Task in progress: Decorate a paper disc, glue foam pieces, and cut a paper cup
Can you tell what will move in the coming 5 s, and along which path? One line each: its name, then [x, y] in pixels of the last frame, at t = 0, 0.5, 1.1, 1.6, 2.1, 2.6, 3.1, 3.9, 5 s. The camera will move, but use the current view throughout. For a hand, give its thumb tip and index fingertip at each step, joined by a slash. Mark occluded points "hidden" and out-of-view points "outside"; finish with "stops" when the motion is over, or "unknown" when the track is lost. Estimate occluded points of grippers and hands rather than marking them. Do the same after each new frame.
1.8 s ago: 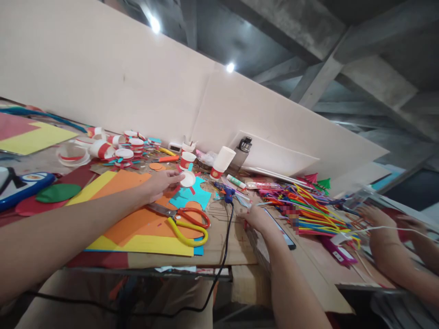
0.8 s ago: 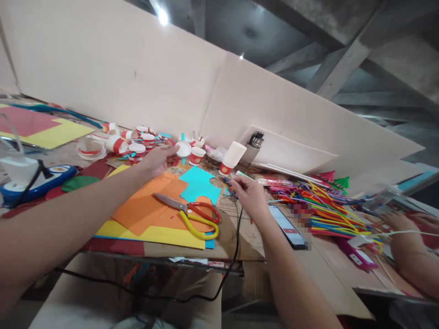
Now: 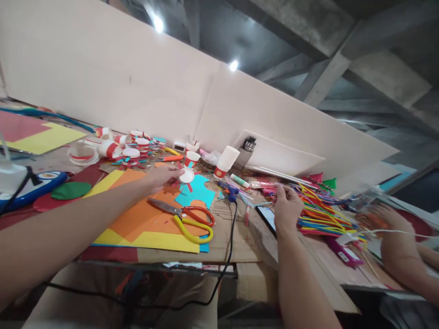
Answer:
white paper disc with red and blue strips: [187, 175] [184, 181] [178, 183] [176, 183] [176, 183] [176, 183] [176, 183] [180, 186] [201, 179]
pink marker: hidden hidden hidden [229, 172] [207, 165] [256, 170] [232, 170] [241, 174] [220, 180]
translucent marker cap: hidden hidden hidden hidden [198, 178] [200, 203] [205, 215] stops
left hand: [187, 172]/[186, 175] [185, 177]/[179, 181] [181, 182]/[175, 182] [183, 170]/[180, 171] [199, 184]/[193, 190] [207, 203]/[198, 208] [205, 205]/[199, 208] [176, 183]/[172, 186] [197, 175]/[197, 177]
right hand: [278, 185]/[274, 188] [254, 187]/[251, 187] [242, 191]/[240, 192] [234, 181]/[231, 179] [198, 173]/[200, 178] [250, 161]/[247, 171] [227, 168]/[225, 176] [230, 169]/[230, 170] [206, 180]/[210, 174]

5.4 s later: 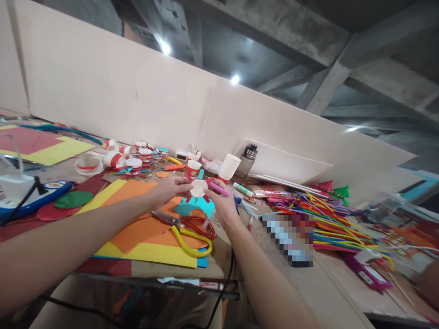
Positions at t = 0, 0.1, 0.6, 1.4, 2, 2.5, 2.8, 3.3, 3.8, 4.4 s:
pink marker: [218, 189] [218, 189] [216, 190] [219, 193] [211, 194] stops
right hand: [204, 189]/[208, 182] [203, 189]/[207, 183] [203, 190]/[207, 184] [209, 186]/[207, 184] [203, 189]/[203, 187] [203, 189]/[202, 187] [202, 189]/[202, 187] stops

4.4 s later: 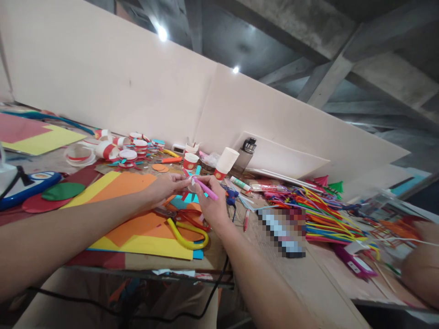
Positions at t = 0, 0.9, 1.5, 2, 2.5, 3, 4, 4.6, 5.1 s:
right hand: [196, 184]/[196, 181] [198, 182]/[199, 180] [200, 181]/[200, 180] stops

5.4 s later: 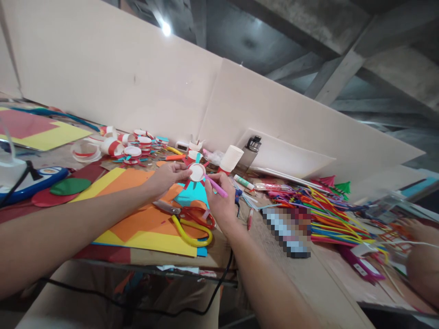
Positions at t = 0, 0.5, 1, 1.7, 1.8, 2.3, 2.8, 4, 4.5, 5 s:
white paper disc with red and blue strips: [197, 172] [196, 171] [197, 171] [198, 171] [198, 172] [198, 176] [199, 180] stops
left hand: [194, 172]/[196, 172] [193, 171]/[194, 172] [193, 172]/[193, 172] [194, 173]/[194, 172] [195, 173]/[194, 172] [196, 174]/[197, 178] [198, 178]/[201, 182] stops

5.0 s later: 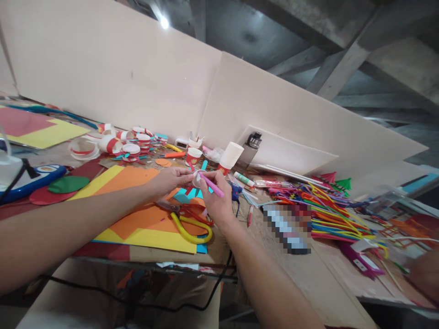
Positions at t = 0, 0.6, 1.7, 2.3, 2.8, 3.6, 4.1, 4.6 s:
pink marker: [212, 186] [211, 187] [211, 189] [212, 190] [214, 189] [215, 189] [216, 190] [225, 184]
right hand: [202, 180]/[202, 177] [200, 181]/[200, 178] [199, 183]/[198, 183] [199, 186]/[200, 188] [200, 184]/[200, 186] [202, 187]/[202, 188] [204, 189]/[203, 190] [210, 180]/[209, 182]

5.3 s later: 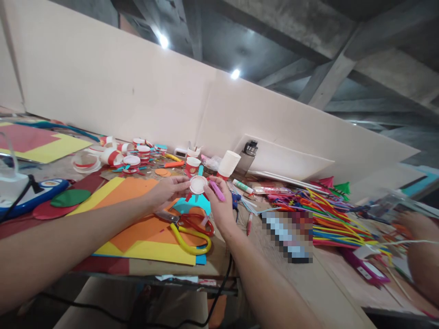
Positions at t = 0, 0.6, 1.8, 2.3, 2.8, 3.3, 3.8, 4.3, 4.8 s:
pink marker: [217, 191] [217, 191] [214, 197] [213, 199] stops
left hand: [194, 183]/[198, 184] [195, 185]/[197, 188] [195, 186]/[197, 190] [197, 187]/[197, 193] stops
right hand: [205, 186]/[210, 180] [206, 186]/[208, 180] [201, 190]/[202, 189] [199, 191]/[199, 190] stops

